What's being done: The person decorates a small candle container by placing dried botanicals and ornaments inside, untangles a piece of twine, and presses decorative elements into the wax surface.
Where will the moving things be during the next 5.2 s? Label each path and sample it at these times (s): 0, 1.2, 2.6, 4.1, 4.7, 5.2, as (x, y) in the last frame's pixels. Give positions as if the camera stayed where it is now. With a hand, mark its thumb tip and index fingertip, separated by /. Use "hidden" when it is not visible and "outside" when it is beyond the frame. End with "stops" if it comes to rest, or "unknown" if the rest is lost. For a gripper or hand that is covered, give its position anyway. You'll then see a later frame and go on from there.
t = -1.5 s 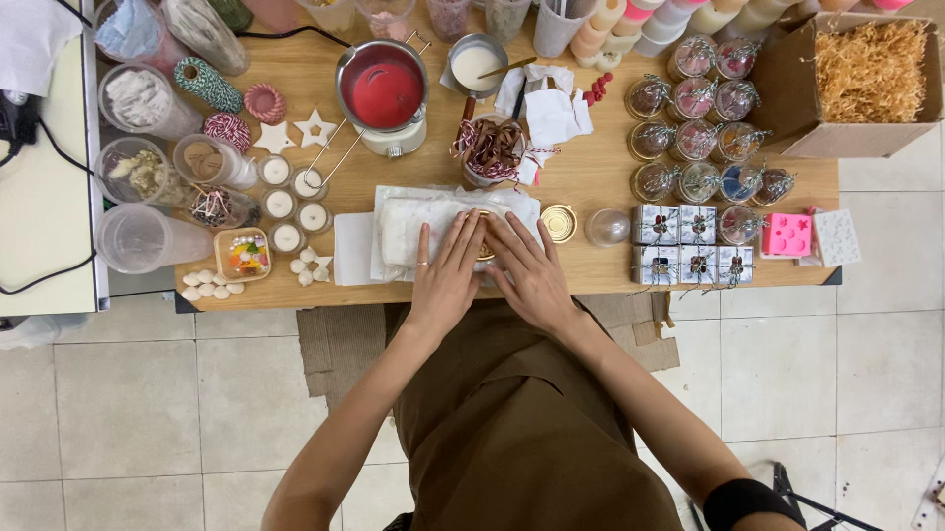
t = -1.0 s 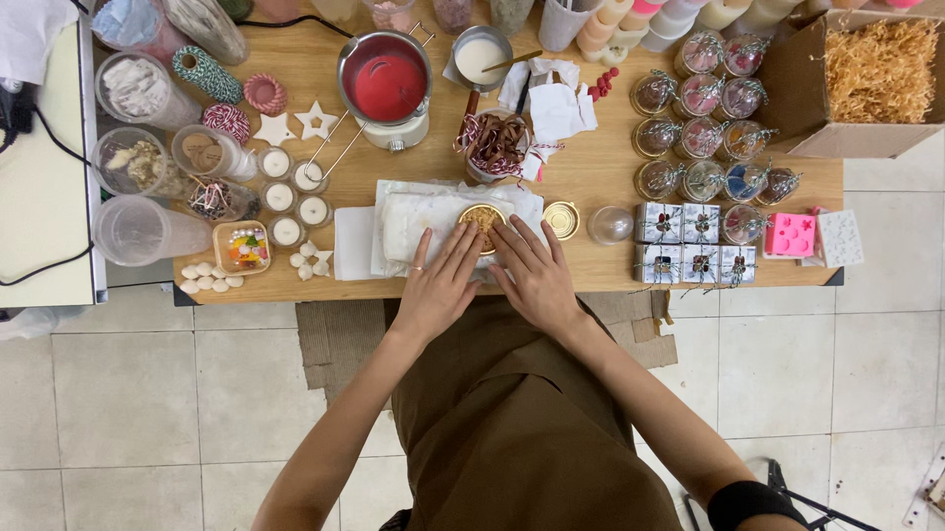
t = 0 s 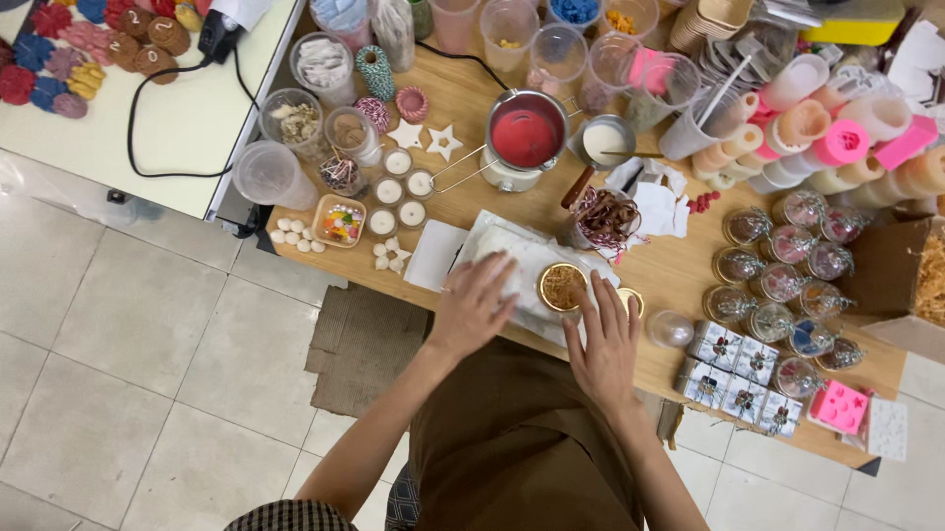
left hand: (520, 296)/(516, 259) (176, 93)/(121, 98) (129, 240)/(99, 248) (318, 212)/(226, 191) (295, 211)/(213, 198) (170, 104)/(118, 101)
right hand: (566, 320)/(578, 282) (604, 321)/(615, 294) (670, 342)/(682, 326) (671, 325)/(682, 320) (677, 327)/(688, 316) (672, 321)/(685, 312)

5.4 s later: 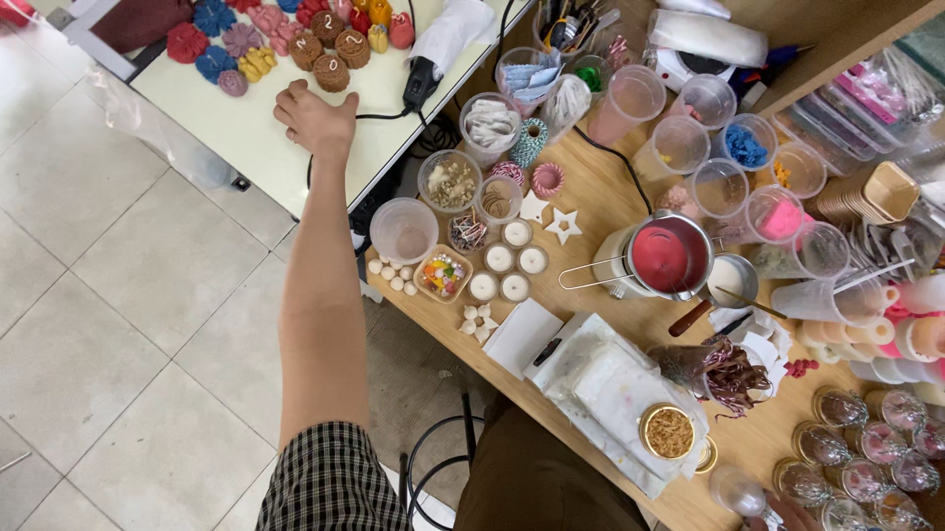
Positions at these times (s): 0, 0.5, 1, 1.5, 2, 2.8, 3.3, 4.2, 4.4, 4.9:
brown molded candle: (331, 72) (332, 68) (320, 46) (665, 409) (692, 440) (683, 438) (686, 437) (675, 424) stops
left hand: (355, 100)/(303, 85) (352, 79)/(312, 74) (339, 51)/(306, 46) (662, 434)/(657, 383) (691, 464)/(694, 423) (671, 461)/(690, 423) (668, 463)/(694, 412) (684, 487)/(696, 418) (681, 483)/(693, 415) (674, 481)/(686, 414)
right hand: (751, 492)/(770, 489) outside/(781, 529) outside/(796, 521) outside outside (689, 465)/(728, 447) (694, 466)/(738, 450) (719, 493)/(753, 465) (715, 498)/(752, 470) (720, 495)/(759, 471)

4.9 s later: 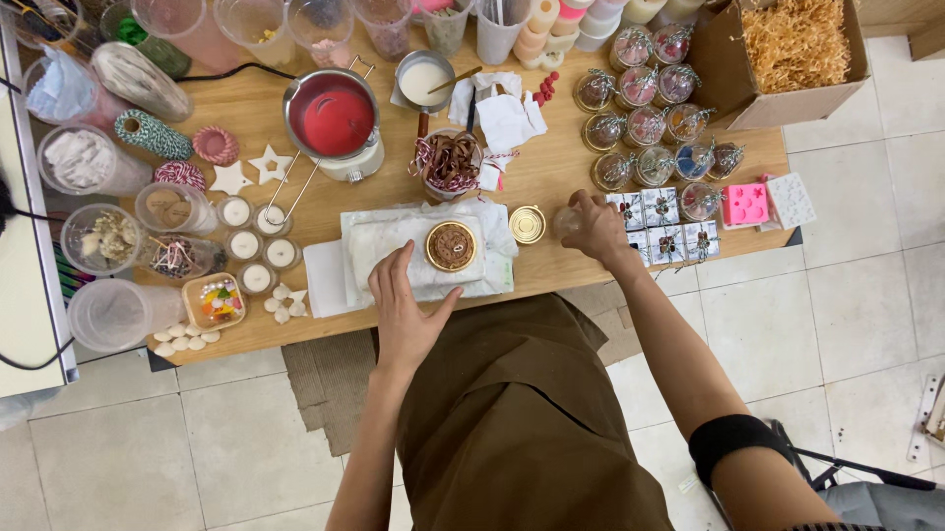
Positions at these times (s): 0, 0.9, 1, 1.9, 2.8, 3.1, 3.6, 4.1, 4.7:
clear plastic dome cover: (571, 221) (566, 286) (566, 297) (602, 287) (580, 218) (595, 212) (604, 208) (611, 193) (610, 218)
clear plastic dome cover: hidden (536, 289) (526, 299) (576, 275) (570, 226) stops
small brown tag: hidden hidden hidden hidden hidden hidden hidden (158, 183) (422, 293)
left hand: (460, 290)/(408, 242) (552, 316)/(542, 245) (537, 316)/(532, 252) (540, 281)/(567, 283) (156, 203)/(149, 196) (177, 194)/(169, 182) (172, 192)/(164, 187) (179, 192)/(171, 167) (429, 304)/(427, 290)
right hand: (567, 244)/(574, 202) (558, 333)/(548, 253) (567, 340)/(550, 258) (569, 315)/(593, 258) (558, 229)/(583, 191) (571, 223)/(602, 187) (578, 221)/(612, 185) (582, 201)/(621, 161) (579, 228)/(620, 186)

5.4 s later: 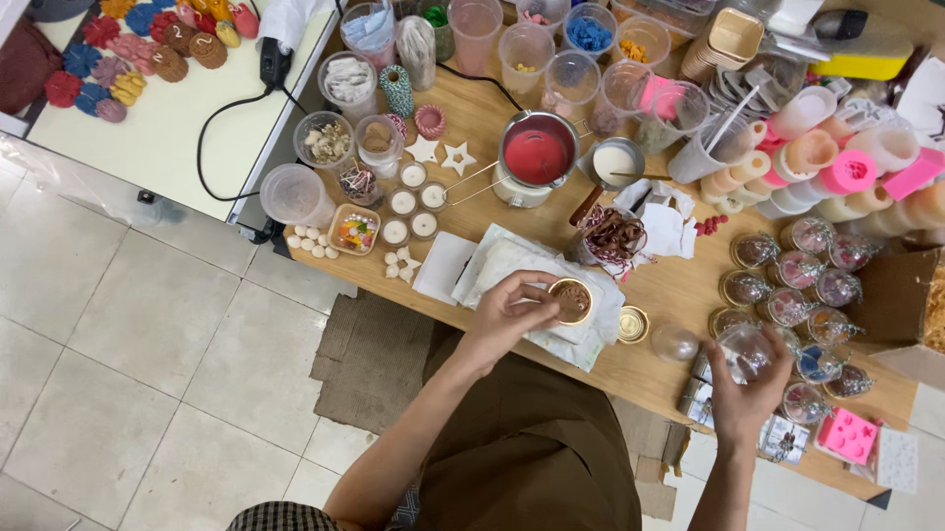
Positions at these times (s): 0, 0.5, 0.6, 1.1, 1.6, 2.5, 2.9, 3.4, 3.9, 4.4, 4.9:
clear plastic dome cover: (744, 353) (731, 356) (725, 356) (704, 353) (608, 319) (578, 302) (580, 301) (583, 307) (576, 298) stops
bunch of brown ribbons and striped twine: (614, 236) (614, 236) (614, 236) (614, 236) (614, 236) (614, 236) (614, 236) (614, 236) (614, 236) (602, 228) (623, 217)
small brown tag: (555, 299) (569, 296) (575, 300) hidden hidden hidden hidden hidden hidden hidden hidden
left hand: (553, 307)/(556, 287) (566, 299)/(567, 292) (572, 304)/(573, 296) (568, 313)/(567, 300) (565, 314)/(565, 301) (545, 312)/(549, 296) (563, 316)/(573, 291) (578, 324)/(589, 300) (561, 265)/(560, 236) (570, 264)/(570, 230) (584, 254)/(589, 215)
right hand: (708, 345)/(769, 328) (699, 348)/(753, 330) (694, 348)/(748, 332) (673, 348)/(728, 326) (586, 338)/(626, 294) (562, 325)/(584, 277) (565, 321)/(583, 275) (569, 336)/(607, 278) (627, 243)/(639, 221) (609, 237)/(618, 239) (651, 218)/(658, 205)

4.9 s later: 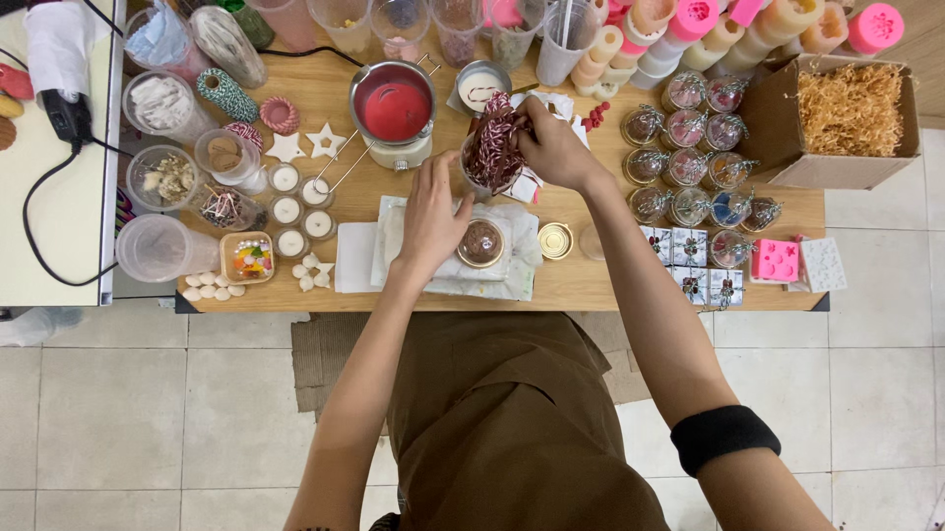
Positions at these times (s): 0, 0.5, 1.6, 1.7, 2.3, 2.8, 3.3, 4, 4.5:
bunch of brown ribbons and striped twine: (495, 145) (510, 132) (494, 161) (490, 161) (496, 163) (491, 168) (487, 171) (495, 167) (495, 167)
piece of green-and-white twine: hidden hidden hidden hidden hidden (528, 125) (613, 106) (682, 205) (598, 211)
left hand: (469, 195)/(455, 156) (497, 203)/(482, 175) (475, 152)/(465, 147) (474, 145)/(465, 141) (478, 143)/(472, 139) (477, 161)/(465, 117) (478, 192)/(479, 160) (646, 231)/(653, 270) (498, 257)/(495, 283)
right hand: (520, 135)/(522, 119) (533, 121)/(533, 114) (516, 162)/(502, 157) (504, 160)/(488, 159) (493, 189)/(491, 151) (547, 84)/(536, 96) outside/(786, 5) (727, 139)/(710, 170) (774, 122)/(768, 144)

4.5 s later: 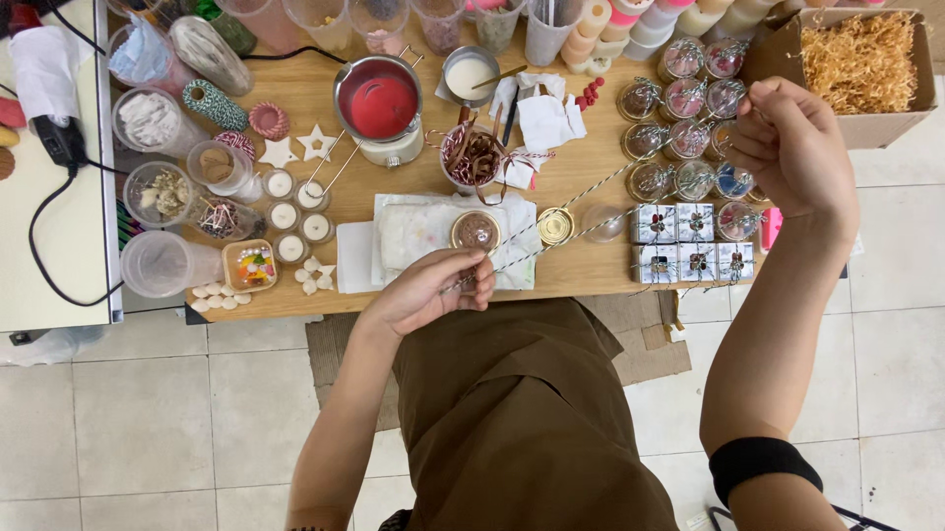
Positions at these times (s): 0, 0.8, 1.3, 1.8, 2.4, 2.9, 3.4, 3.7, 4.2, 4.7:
gold round base with shredded paper filling: (475, 235) (475, 235) (475, 235) (475, 235) (475, 235) (468, 238) (469, 237) (467, 238) (480, 263) (488, 262)
brown molded candle: (475, 233) (475, 233) (475, 233) (475, 233) (475, 233) (469, 236) (469, 235) (467, 237) (483, 260) (491, 261)
clear plastic dome cover: (477, 232) (477, 232) (477, 232) (477, 232) (477, 232) (470, 235) (472, 234) (470, 236) (487, 259) (494, 262)
piece of green-and-white twine: (573, 199) (583, 222) (483, 302) (473, 280) (478, 236) (443, 254) (443, 254) (443, 254) (473, 255) (505, 255)
left hand: (477, 251)/(475, 277) (431, 290)/(424, 315) (408, 310)/(416, 327) (466, 284)/(472, 301) (444, 251)/(438, 260) (433, 241)/(418, 228) (444, 246)/(434, 234) (437, 229)/(419, 210) (481, 260)/(496, 226) (488, 275)/(501, 246)
right hand: (759, 90)/(753, 115) (736, 133)/(744, 151) (568, 274)/(572, 280) (482, 279)/(490, 275) (504, 234)/(507, 215) (478, 269)/(466, 210) (483, 268)/(468, 210) (483, 265)/(468, 211) (504, 292)/(482, 228) (517, 289)/(502, 216)

